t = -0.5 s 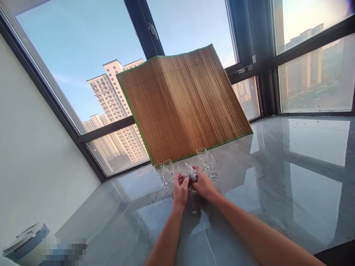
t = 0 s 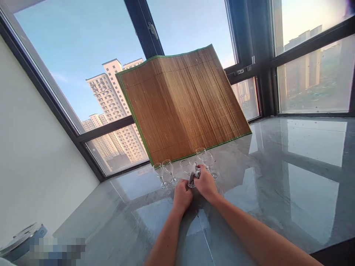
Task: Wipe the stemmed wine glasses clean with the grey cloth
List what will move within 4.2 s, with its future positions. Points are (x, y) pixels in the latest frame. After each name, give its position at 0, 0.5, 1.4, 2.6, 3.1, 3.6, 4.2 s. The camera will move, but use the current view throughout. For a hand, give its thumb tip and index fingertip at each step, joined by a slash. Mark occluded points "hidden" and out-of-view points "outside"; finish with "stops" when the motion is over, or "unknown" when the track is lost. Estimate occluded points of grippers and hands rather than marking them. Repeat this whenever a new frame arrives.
grey cloth: (195, 175) (190, 177) (187, 187) (189, 171) (188, 175) (186, 179) (189, 172)
stemmed wine glass: (187, 171) (188, 166) (190, 163) stops
stemmed wine glass: (169, 171) (169, 171) (168, 170) (177, 178) (176, 177) (180, 180) (182, 179)
left hand: (189, 189)/(194, 186) (185, 186)/(189, 184) (178, 177)/(168, 171) (177, 183)/(179, 176) (172, 185)/(174, 176) (179, 184)/(183, 181) (182, 186)/(182, 183)
right hand: (197, 177)/(196, 168) (191, 181)/(189, 173) (194, 188)/(187, 173) (194, 175)/(189, 160) unknown

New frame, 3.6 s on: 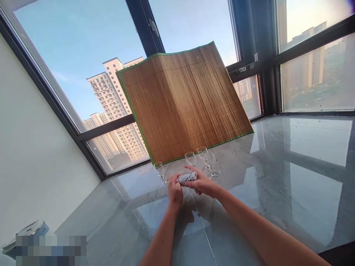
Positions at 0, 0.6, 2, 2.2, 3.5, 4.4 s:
grey cloth: (187, 178) (190, 171) (228, 149) (229, 152) stops
stemmed wine glass: (181, 179) (183, 178) (193, 174) (194, 178) (197, 176) (197, 169)
left hand: (180, 183)/(184, 180) (183, 184)/(183, 182) (201, 180)/(197, 178) (199, 183)/(195, 179) (202, 190)/(205, 181) unknown
right hand: (185, 183)/(184, 167) (186, 174)/(187, 161) (224, 149)/(232, 142) (226, 153)/(231, 146) stops

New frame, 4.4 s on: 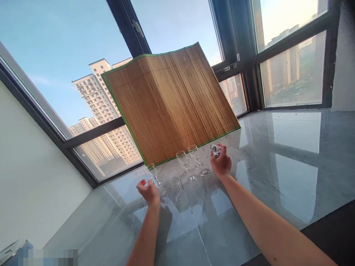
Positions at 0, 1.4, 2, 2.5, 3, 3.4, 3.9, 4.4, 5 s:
grey cloth: (216, 151) (184, 169) (187, 164) (186, 168) (179, 174) (205, 148) (217, 150) stops
stemmed wine glass: (154, 174) (169, 172) (169, 177) (166, 177) (174, 180) (189, 179) (195, 185) stops
right hand: (213, 152)/(217, 145) (178, 168)/(179, 166) (182, 165)/(182, 162) (181, 170)/(183, 168) (178, 171)/(179, 169) (199, 150)/(204, 144) (214, 150)/(217, 148) (214, 152)/(216, 149) (213, 153)/(214, 151)

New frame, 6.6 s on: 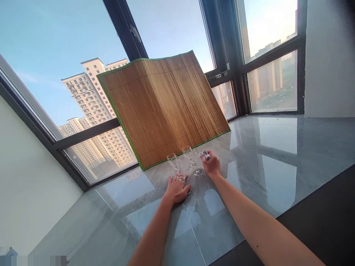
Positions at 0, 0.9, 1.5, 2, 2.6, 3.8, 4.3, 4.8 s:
grey cloth: (206, 155) (206, 156) (207, 157) (199, 162) (193, 164) (177, 172) (172, 173) (170, 174)
stemmed wine glass: (174, 165) (147, 178) (146, 178) (145, 177) (147, 176) (149, 174) stops
stemmed wine glass: (180, 171) (151, 185) (152, 185) (151, 184) (152, 183) (155, 181) stops
stemmed wine glass: (184, 181) (154, 195) (154, 196) (155, 196) (155, 195) (157, 191) stops
stemmed wine glass: (189, 157) (189, 157) (189, 157) (189, 157) (187, 158) (171, 165) (164, 166) (163, 167)
stemmed wine glass: (195, 162) (195, 162) (195, 162) (195, 162) (193, 161) (175, 168) (169, 170) (167, 171)
left hand: (190, 186)/(188, 175) (159, 201)/(160, 189) (159, 200)/(161, 188) (160, 200)/(161, 188) (160, 200)/(161, 188) stops
right hand: (203, 156)/(204, 154) (204, 157)/(205, 155) (205, 158)/(205, 156) (202, 166)/(198, 158) (187, 171)/(190, 160) (174, 175)/(177, 172) (169, 174)/(172, 173) (167, 178)/(168, 174)

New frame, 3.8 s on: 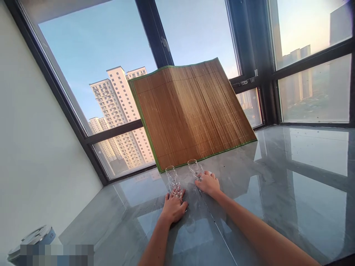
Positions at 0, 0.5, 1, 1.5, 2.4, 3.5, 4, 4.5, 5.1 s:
grey cloth: (200, 177) (193, 178) (192, 179) (197, 182) (204, 177) (211, 170) (212, 160) (211, 164) (214, 173)
stemmed wine glass: (180, 195) (180, 195) (180, 196) (179, 197) (178, 199) (208, 180) (203, 174) (211, 175) (212, 177)
stemmed wine glass: (194, 169) (186, 170) (185, 171) (182, 172) stops
stemmed wine glass: (200, 173) (192, 174) (190, 176) (188, 182) stops
left hand: (186, 203)/(185, 190) (186, 204)/(185, 190) (186, 204)/(185, 190) (185, 204)/(186, 190) (181, 197)/(178, 197) (212, 188)/(215, 191) (206, 182)/(209, 190) (210, 188)/(212, 189) (208, 186)/(211, 186)
right hand: (197, 181)/(199, 178) (192, 178)/(193, 179) (189, 183)/(189, 179) (194, 189)/(194, 178) (209, 180)/(205, 161) (210, 171)/(217, 158) (211, 160)/(218, 150) (212, 163)/(209, 151) (215, 160)/(210, 161)

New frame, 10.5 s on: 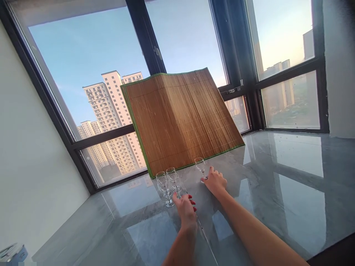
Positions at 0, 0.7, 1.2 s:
grey cloth: (207, 177) (216, 167) (210, 169)
stemmed wine glass: (177, 187) (183, 186) (184, 181)
left hand: (188, 196)/(176, 192) (189, 189)/(189, 194) (192, 184)/(195, 187)
right hand: (204, 177)/(211, 170) (216, 165)/(219, 161) (214, 164)/(211, 165)

